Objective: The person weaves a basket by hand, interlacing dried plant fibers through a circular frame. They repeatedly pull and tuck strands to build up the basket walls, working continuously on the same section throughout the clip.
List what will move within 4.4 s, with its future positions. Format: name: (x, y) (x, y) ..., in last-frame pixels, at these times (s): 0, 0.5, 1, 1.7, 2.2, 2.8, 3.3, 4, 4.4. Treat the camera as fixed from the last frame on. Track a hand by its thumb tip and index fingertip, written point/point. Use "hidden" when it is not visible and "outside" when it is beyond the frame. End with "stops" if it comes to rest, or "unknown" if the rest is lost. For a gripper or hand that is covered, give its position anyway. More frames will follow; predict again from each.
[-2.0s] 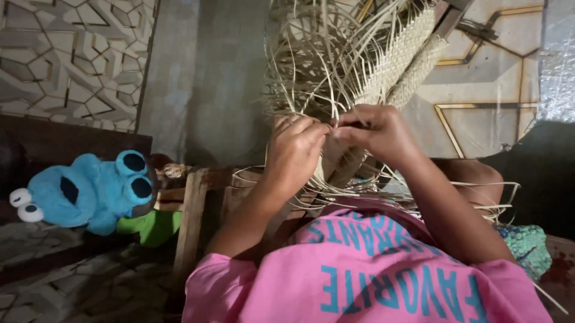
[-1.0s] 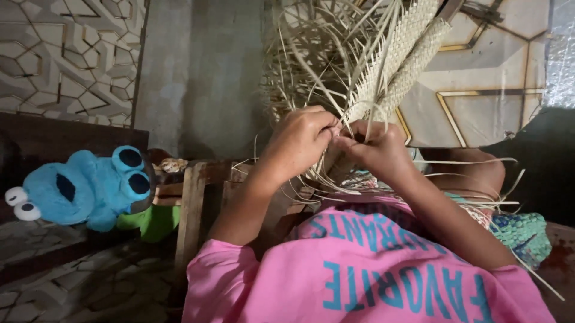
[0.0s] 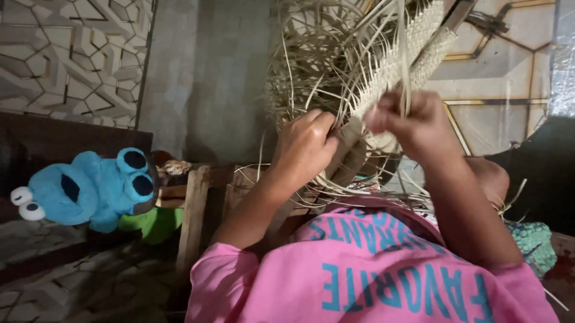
right hand: (359, 121)/(365, 120) (344, 147)/(363, 140) (362, 124)/(359, 130) (362, 109)/(367, 108) (366, 150)/(380, 162) (373, 121)/(378, 111) (344, 155)/(358, 159) (372, 112)/(374, 106) (350, 133)/(350, 120)

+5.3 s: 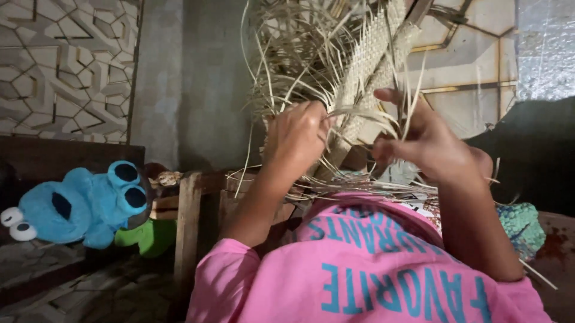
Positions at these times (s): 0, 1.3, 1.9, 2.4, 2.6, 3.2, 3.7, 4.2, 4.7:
partly woven straw basket with loose strands: (355, 90) (341, 101) (327, 99) (323, 116) (334, 110) (342, 96) (343, 89) stops
left hand: (314, 122)/(323, 123) (285, 80)/(287, 84) (290, 132)/(289, 136) (255, 134)/(269, 116) (300, 115)/(308, 115) (315, 125)/(313, 115) (308, 121)/(307, 117) (311, 122)/(310, 117) (317, 124)/(319, 118)
right hand: (384, 145)/(390, 93) (394, 139)/(388, 130) (317, 133)/(318, 122) (319, 102)/(319, 100) (342, 97)/(336, 92) (337, 121)/(333, 110) (330, 119)/(321, 109) (332, 120)/(325, 111) (336, 120)/(329, 110)

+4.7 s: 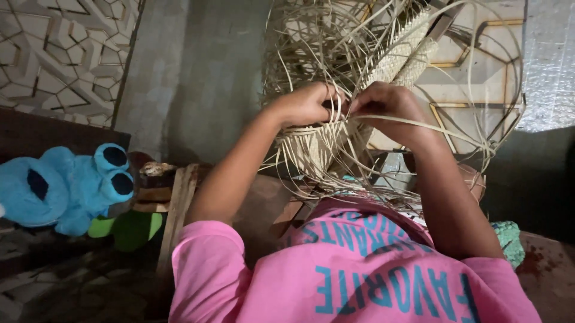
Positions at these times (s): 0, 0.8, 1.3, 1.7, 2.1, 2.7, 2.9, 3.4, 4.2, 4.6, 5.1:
partly woven straw basket with loose strands: (368, 88) (371, 90) (377, 98) (369, 96) (364, 93) (362, 93) (359, 95) (353, 93) (363, 92) stops
left hand: (334, 123)/(335, 118) (335, 134)/(353, 130) (349, 161)/(358, 158) (202, 103)/(174, 64) (336, 128)/(336, 126) (291, 109)/(290, 109) (202, 84)/(205, 83) (326, 117)/(319, 122) (316, 127)/(317, 131) (312, 127)/(305, 132) (321, 122)/(319, 123)
right hand: (355, 120)/(350, 110) (348, 108)/(357, 115) outside (356, 123)/(349, 112) (345, 116)/(342, 113) (344, 119)/(344, 113) (349, 118)/(344, 120) (340, 115)/(340, 108) (348, 114)/(344, 101) (334, 124)/(327, 95) (334, 117)/(336, 113)

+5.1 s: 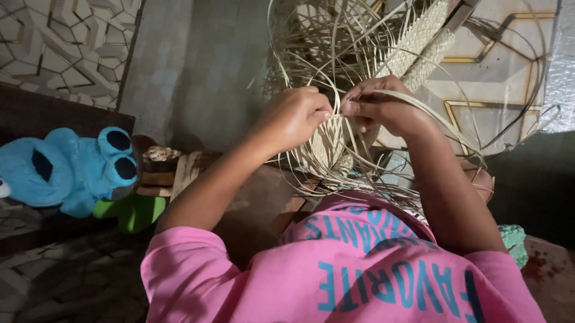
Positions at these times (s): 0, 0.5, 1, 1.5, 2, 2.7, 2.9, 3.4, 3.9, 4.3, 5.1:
partly woven straw basket with loose strands: (376, 84) (380, 89) (379, 88) (383, 86) (381, 92) (378, 96) (377, 96) (377, 89) (369, 93) (374, 93) (377, 86)
left hand: (328, 117)/(325, 118) (336, 124)/(331, 133) (341, 124)/(337, 129) (349, 128)/(346, 130) (337, 126)/(344, 122) (343, 125)/(340, 125) (336, 128)/(338, 122) (335, 121)/(339, 116) (339, 118)/(340, 118) (340, 116)/(339, 119) (335, 116)/(333, 114)
right hand: (341, 113)/(344, 108) (353, 117)/(350, 129) (350, 118)/(356, 106) (354, 159)/(359, 150) (351, 138)/(353, 141) (355, 123)/(356, 130) (392, 100)/(391, 118) (342, 112)/(346, 107) (365, 144)/(373, 137) (340, 132)/(343, 128) (340, 111)/(345, 102)

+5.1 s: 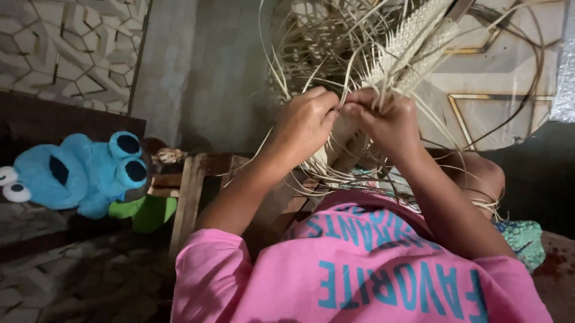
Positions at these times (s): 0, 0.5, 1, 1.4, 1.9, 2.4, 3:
left hand: (335, 115)/(333, 113) (337, 113)/(337, 112) (342, 115)/(335, 117) (340, 112)/(339, 112) (345, 112)/(342, 108) (343, 119)/(338, 117) (347, 111)/(341, 112)
right hand: (340, 110)/(344, 100) (348, 124)/(357, 118) (346, 129)/(349, 139) (359, 119)/(356, 116) (352, 110)/(357, 94) (354, 101)/(365, 106) (353, 129)/(353, 124)

